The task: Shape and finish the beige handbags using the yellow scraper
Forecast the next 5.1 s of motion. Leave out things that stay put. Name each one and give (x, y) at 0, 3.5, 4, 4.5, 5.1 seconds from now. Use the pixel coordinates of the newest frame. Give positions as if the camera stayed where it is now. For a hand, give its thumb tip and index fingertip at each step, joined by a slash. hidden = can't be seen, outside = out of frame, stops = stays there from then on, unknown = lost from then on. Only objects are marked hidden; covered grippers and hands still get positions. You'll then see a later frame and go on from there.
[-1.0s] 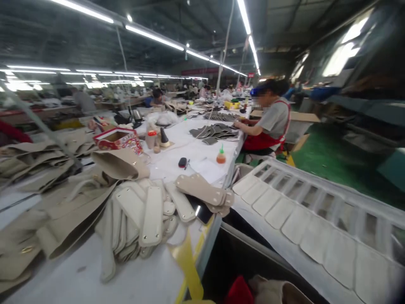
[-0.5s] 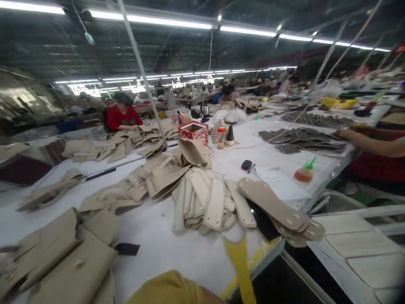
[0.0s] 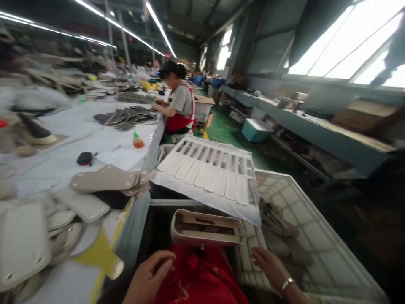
beige handbag body: (208, 230) (208, 230) (208, 230) (208, 230) (201, 243)
beige bag insert with oblong base panel: (242, 189) (248, 196) (239, 201) (210, 196) (204, 221)
left hand: (172, 258)/(175, 255) (200, 203)/(210, 199) (224, 178)/(220, 168) (202, 196)/(194, 196) (185, 211)/(186, 207)
right hand: (258, 252)/(255, 256) (253, 184)/(250, 187) (259, 184)/(248, 181) (230, 217)/(237, 186) (234, 227)/(225, 207)

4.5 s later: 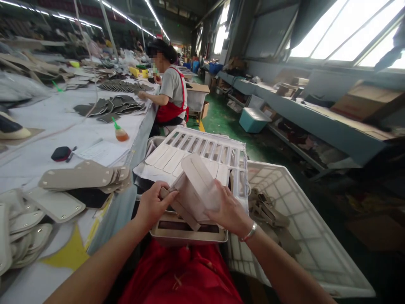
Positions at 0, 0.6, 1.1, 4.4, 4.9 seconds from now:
beige handbag body: (189, 234) (187, 236) (180, 246) (184, 249) (189, 247)
beige bag insert with oblong base panel: (196, 190) (189, 214) (182, 229) (191, 226) (193, 224)
left hand: (175, 192)/(168, 192) (159, 208)/(162, 204) (160, 217)/(160, 201) unknown
right hand: (207, 213)/(216, 180) (212, 223)/(203, 203) (202, 244)/(190, 219) (225, 223)/(226, 235) (224, 224)/(225, 235)

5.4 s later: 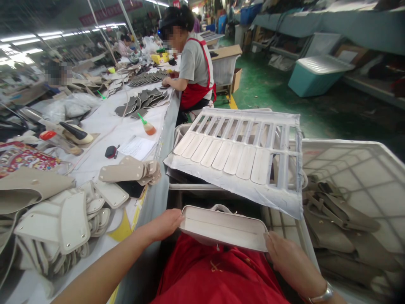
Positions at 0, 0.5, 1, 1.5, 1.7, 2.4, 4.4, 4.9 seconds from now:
beige handbag body: (221, 241) (221, 241) (222, 241) (219, 239) (231, 244) (214, 236) (173, 229) (195, 241)
beige bag insert with oblong base panel: (223, 228) (223, 229) (224, 229) (220, 228) (230, 232) (214, 228) hidden hidden
left hand: (185, 216)/(181, 224) (183, 214)/(180, 225) (182, 214)/(179, 223) (187, 219)/(178, 225) (205, 228)/(201, 230) (254, 259)/(259, 242) (170, 247)/(171, 235) unknown
right hand: (270, 243)/(264, 242) (270, 242)/(264, 242) (271, 241)/(266, 242) (269, 233)/(270, 248) (271, 234)/(272, 248) (269, 234)/(271, 243) unknown

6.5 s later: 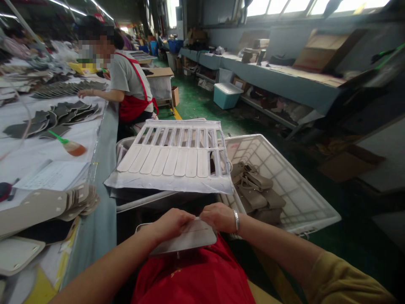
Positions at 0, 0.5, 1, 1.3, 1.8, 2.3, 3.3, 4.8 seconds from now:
beige handbag body: (184, 246) (180, 244) (178, 241) (174, 242) (170, 241) (174, 243) (171, 254) (171, 254)
beige bag insert with oblong base panel: (184, 237) (182, 235) (179, 233) (175, 233) (171, 232) (175, 232) (172, 235) (170, 236)
left hand: (187, 225)/(197, 227) (190, 225)/(196, 221) (176, 226)/(187, 220) (166, 226)/(177, 221) (145, 230)/(157, 223) (141, 231)/(153, 223) (186, 251)/(192, 247) (190, 241)/(190, 242)
right hand: (203, 221)/(206, 223) (199, 218)/(201, 218) (192, 220)/(194, 216) (181, 221)/(184, 217) (157, 224)/(162, 219) (179, 222)/(183, 216) (208, 245)/(205, 247) (202, 242)/(211, 263)

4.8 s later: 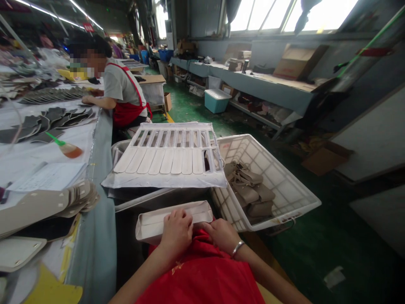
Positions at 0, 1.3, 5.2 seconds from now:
beige handbag body: (174, 235) (172, 227) hidden
left hand: (191, 222)/(190, 224) (181, 220)/(180, 223) unknown

